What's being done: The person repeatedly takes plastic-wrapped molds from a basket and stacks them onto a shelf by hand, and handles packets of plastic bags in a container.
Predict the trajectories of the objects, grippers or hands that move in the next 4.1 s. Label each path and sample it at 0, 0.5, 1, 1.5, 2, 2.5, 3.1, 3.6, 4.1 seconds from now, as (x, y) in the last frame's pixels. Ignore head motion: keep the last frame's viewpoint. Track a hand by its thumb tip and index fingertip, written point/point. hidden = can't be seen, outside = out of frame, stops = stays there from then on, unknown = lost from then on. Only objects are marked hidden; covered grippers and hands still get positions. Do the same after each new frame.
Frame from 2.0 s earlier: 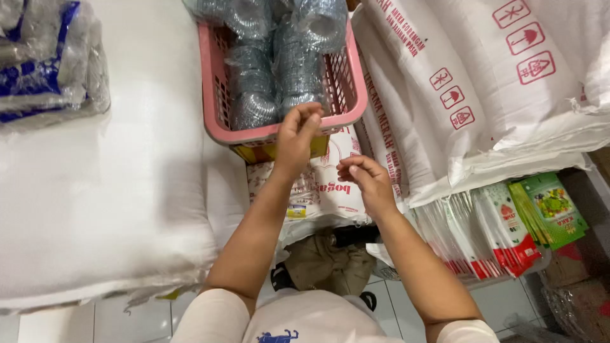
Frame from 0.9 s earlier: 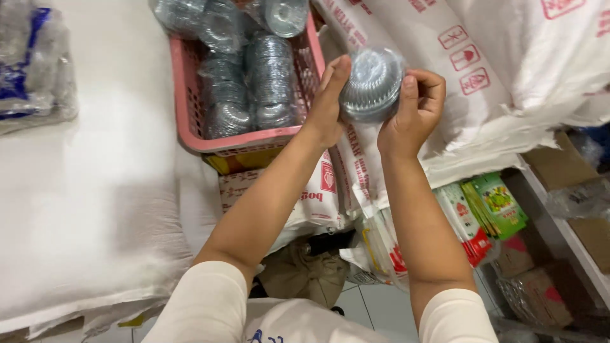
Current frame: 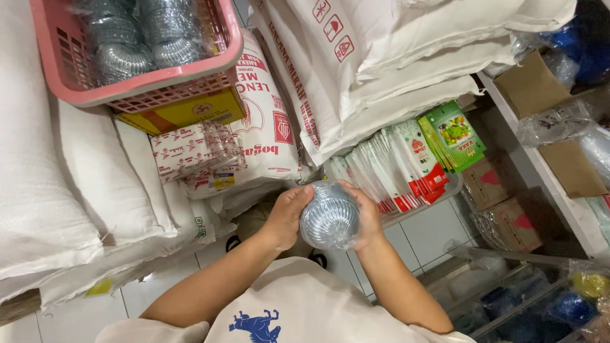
plastic-wrapped stack of fluted metal molds: (330, 216) (364, 236) (349, 253) (336, 258) (390, 238) (459, 202) (492, 195) (576, 146) outside
left hand: (308, 189)/(323, 195) (346, 212)/(363, 212) (340, 225)/(355, 228) (322, 248)/(341, 230) (367, 194)/(373, 203) (403, 169)/(415, 172) (456, 185)/(446, 178) (530, 138)/(516, 140) outside
right hand: (349, 188)/(334, 184) (414, 213)/(409, 195) (344, 269)/(366, 248) (354, 279)/(366, 247) (395, 245)/(406, 213) (476, 199)/(458, 183) (483, 186)/(468, 178) (556, 145)/(532, 133) outside

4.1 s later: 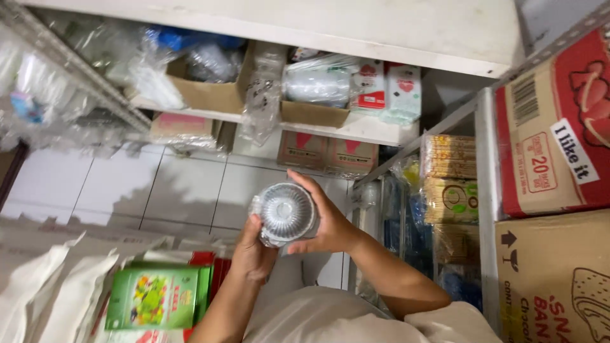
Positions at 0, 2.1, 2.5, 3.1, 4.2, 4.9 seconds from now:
plastic-wrapped stack of fluted metal molds: (285, 212) outside outside outside hidden hidden
left hand: (251, 215)/(273, 197) outside outside (389, 24)/(381, 1) outside outside

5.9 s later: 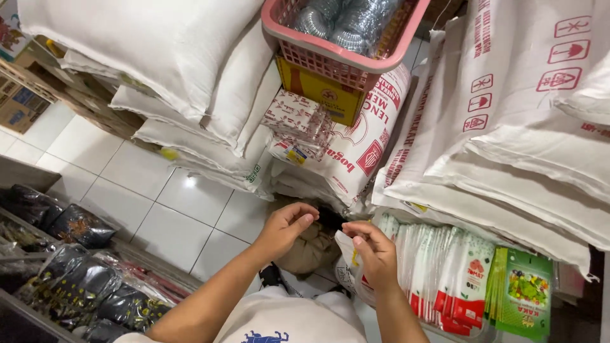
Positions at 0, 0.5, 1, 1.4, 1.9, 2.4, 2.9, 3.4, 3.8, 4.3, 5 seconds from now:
plastic-wrapped stack of fluted metal molds: hidden hidden outside outside outside (341, 128) (345, 222) (341, 227) (317, 215) (316, 203) (346, 224)
left hand: (310, 219)/(316, 216) (309, 173)/(315, 168) outside outside outside (313, 142)/(313, 121) (338, 187)/(353, 203) (335, 209)/(356, 221) (311, 195)/(334, 214) (306, 201)/(331, 212) (323, 217)/(345, 218)
right hand: (356, 240)/(349, 229) (368, 186)/(362, 176) (424, 31)/(428, 17) outside outside (390, 140)/(364, 129) (389, 223)/(364, 205) (380, 230)/(363, 217) (370, 219)/(366, 208) (351, 224)/(350, 207) (370, 253)/(372, 230)

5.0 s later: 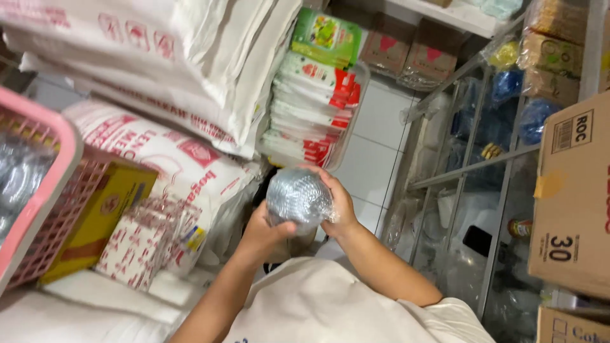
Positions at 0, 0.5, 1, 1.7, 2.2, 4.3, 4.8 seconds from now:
plastic-wrapped stack of fluted metal molds: (298, 199) (363, 138) (360, 93) (394, 51) outside hidden outside
left hand: (290, 222)/(290, 192) (343, 150)/(340, 145) (336, 110)/(337, 108) (377, 62)/(369, 65) outside unknown
right hand: (326, 173)/(302, 168) (348, 117)/(332, 115) (358, 71)/(338, 79) (385, 40)/(367, 45) outside unknown

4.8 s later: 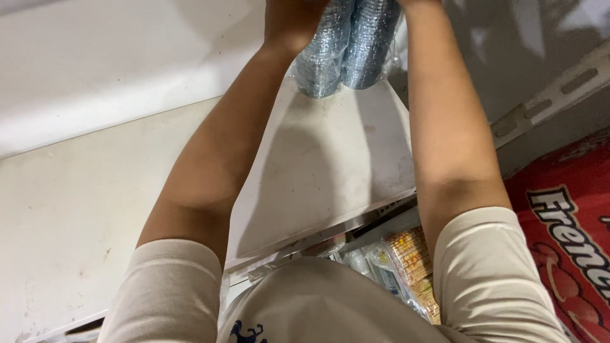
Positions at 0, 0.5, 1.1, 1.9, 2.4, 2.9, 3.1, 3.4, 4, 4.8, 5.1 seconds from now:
plastic-wrapped stack of fluted metal molds: (357, 11) outside hidden hidden hidden hidden hidden hidden hidden hidden hidden
left hand: outside (295, 1)/outside (189, 339)/(189, 322) outside outside outside outside outside outside outside outside

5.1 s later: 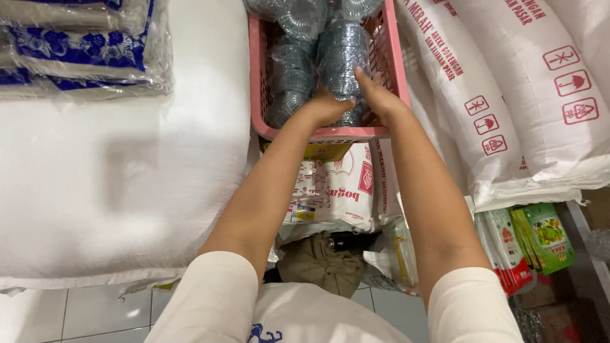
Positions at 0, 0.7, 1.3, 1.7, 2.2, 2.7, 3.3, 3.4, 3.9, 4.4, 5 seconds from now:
plastic-wrapped stack of fluted metal molds: (342, 65) (427, 84) (385, 268) (413, 307) (460, 317) (491, 335) outside outside outside outside outside
left hand: (357, 103)/(326, 87) (395, 99)/(387, 56) (368, 264)/(369, 237) (403, 310)/(406, 286) (439, 326)/(439, 300) (463, 336)/(470, 321) (434, 341)/outside outside outside/(494, 338) outside/(570, 330) outside
right hand: (359, 71)/(374, 76) (407, 131)/(478, 70) (417, 280)/(402, 236) (431, 280)/(418, 268) (451, 342)/(457, 320) outside outside outside outside (604, 341)/(580, 321) outside

